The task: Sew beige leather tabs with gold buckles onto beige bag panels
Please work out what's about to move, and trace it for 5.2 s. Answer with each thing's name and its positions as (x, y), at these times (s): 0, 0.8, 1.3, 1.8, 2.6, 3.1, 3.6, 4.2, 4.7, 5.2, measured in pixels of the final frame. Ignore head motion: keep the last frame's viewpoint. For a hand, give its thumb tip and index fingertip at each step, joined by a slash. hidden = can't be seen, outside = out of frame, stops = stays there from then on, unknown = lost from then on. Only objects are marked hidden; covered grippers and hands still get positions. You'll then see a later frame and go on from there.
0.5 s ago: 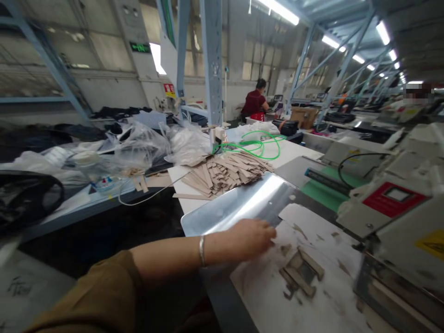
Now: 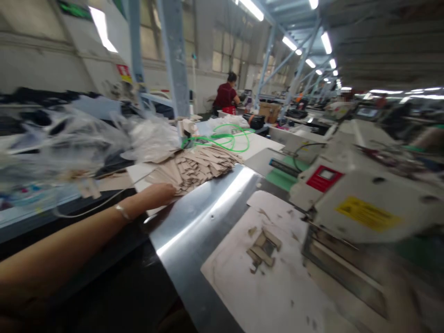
beige leather tab: hidden (370, 299) (376, 294) (364, 276) (361, 273) (363, 273) (364, 270) (362, 272) (342, 261) (346, 265)
gold buckle: hidden (383, 306) (387, 303) (382, 286) (379, 285) (391, 282) (389, 284) (387, 287) (381, 289) (378, 286)
left hand: (173, 197)/(172, 197) (358, 306)/(361, 308) (374, 308)/(374, 304) (367, 310)/(363, 269) (361, 298)/(354, 263) (360, 296)/(356, 264) (359, 295)/(355, 263) (359, 295)/(356, 264) (369, 301)/(375, 286) (332, 279)/(325, 257)

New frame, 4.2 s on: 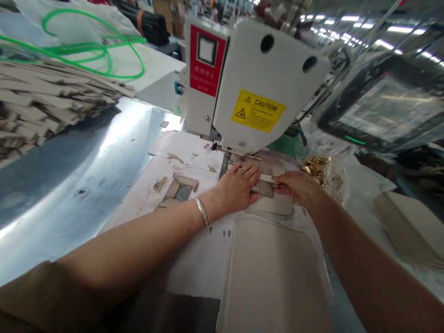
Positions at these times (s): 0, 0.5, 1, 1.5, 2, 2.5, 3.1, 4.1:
beige leather tab: (264, 177) (252, 175) (254, 177) (256, 177) (244, 173) (220, 165) (231, 164) (253, 170)
gold buckle: (277, 179) (274, 182) (273, 181) (274, 181) (262, 177) (239, 169) (251, 169) (274, 176)
left hand: (261, 194)/(261, 173) (267, 195)/(271, 183) (244, 193)/(239, 178) (249, 196)/(243, 180) (233, 191)/(227, 178) (208, 182)/(200, 172) (219, 183)/(215, 169) (241, 203)/(243, 198)
right hand: (270, 179)/(278, 177) (271, 180)/(276, 183) (271, 179)/(275, 183) (273, 179)/(277, 182) (261, 176)/(264, 178) (238, 171)/(239, 171) (251, 169)/(252, 170) (273, 177)/(275, 178)

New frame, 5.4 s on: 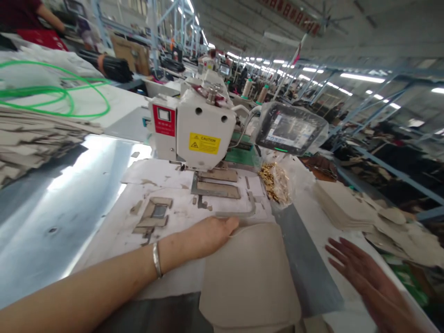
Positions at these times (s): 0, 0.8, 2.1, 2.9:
beige bag panel: (250, 273) (249, 235) (224, 196) (227, 192)
left hand: (228, 236)/(234, 235) (230, 234)/(229, 219) (219, 228)/(215, 217) (220, 226)/(220, 215)

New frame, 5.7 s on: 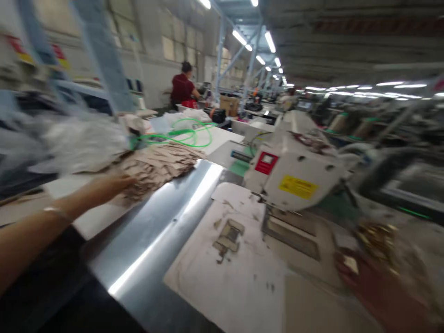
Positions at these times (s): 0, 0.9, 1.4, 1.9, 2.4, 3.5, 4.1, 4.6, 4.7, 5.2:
beige leather tab: hidden (323, 251) (323, 250) (308, 234) (305, 235) (308, 234) (308, 233) (308, 234) (308, 233) (293, 228)
gold buckle: hidden (333, 256) (329, 251) (321, 237) (318, 240) (326, 242) (325, 241) (324, 241) stops

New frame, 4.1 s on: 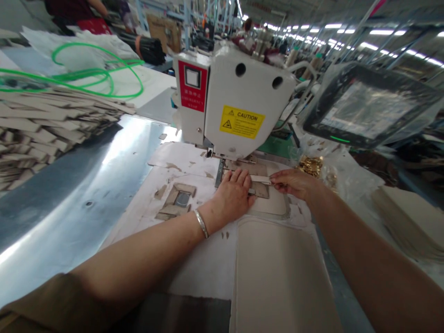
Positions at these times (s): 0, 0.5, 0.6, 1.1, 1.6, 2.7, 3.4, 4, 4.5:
beige bag panel: (263, 195) (263, 195) (263, 195) (263, 195) (263, 195) (263, 195) (263, 195) (263, 195) (257, 186)
beige leather tab: (258, 179) (258, 179) (258, 178) (246, 177) (253, 180) (227, 172) (223, 168) (248, 174) (248, 174)
gold buckle: (272, 181) (271, 182) (271, 180) (269, 181) (271, 185) (246, 177) (243, 172) (268, 180) (269, 179)
left hand: (255, 196)/(250, 176) (255, 195)/(250, 177) (254, 195)/(250, 176) (271, 199)/(272, 185) (242, 196)/(236, 182) (211, 188)/(206, 181) (208, 183)/(205, 176) (230, 205)/(232, 188) (266, 243)/(258, 222)
right hand: (269, 182)/(272, 179) (269, 182)/(270, 180) (270, 181)/(270, 180) (270, 182)/(271, 180) (269, 182)/(272, 183) (246, 176)/(247, 178) (242, 171)/(243, 173) (267, 177)/(269, 178) (268, 179)/(270, 180)

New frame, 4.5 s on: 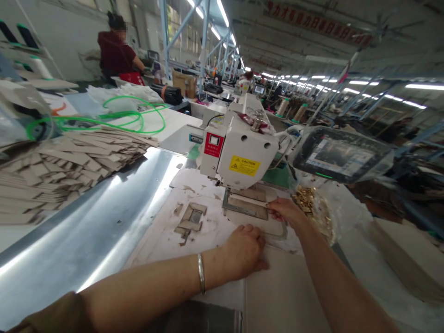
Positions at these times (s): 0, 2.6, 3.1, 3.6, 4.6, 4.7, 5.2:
beige bag panel: (288, 291) (294, 222) (263, 218) (258, 217) stops
left hand: (266, 267)/(259, 247) (256, 276)/(257, 244) (255, 272)/(251, 239) (254, 269)/(243, 232) (254, 262)/(245, 233) (251, 259)/(242, 233) (257, 266)/(242, 236)
right hand: (267, 206)/(269, 207) (317, 212)/(319, 211) (277, 203)/(274, 200) (272, 202)/(272, 199) (278, 245)/(275, 238) (280, 245)/(276, 239) (285, 241)/(280, 234)

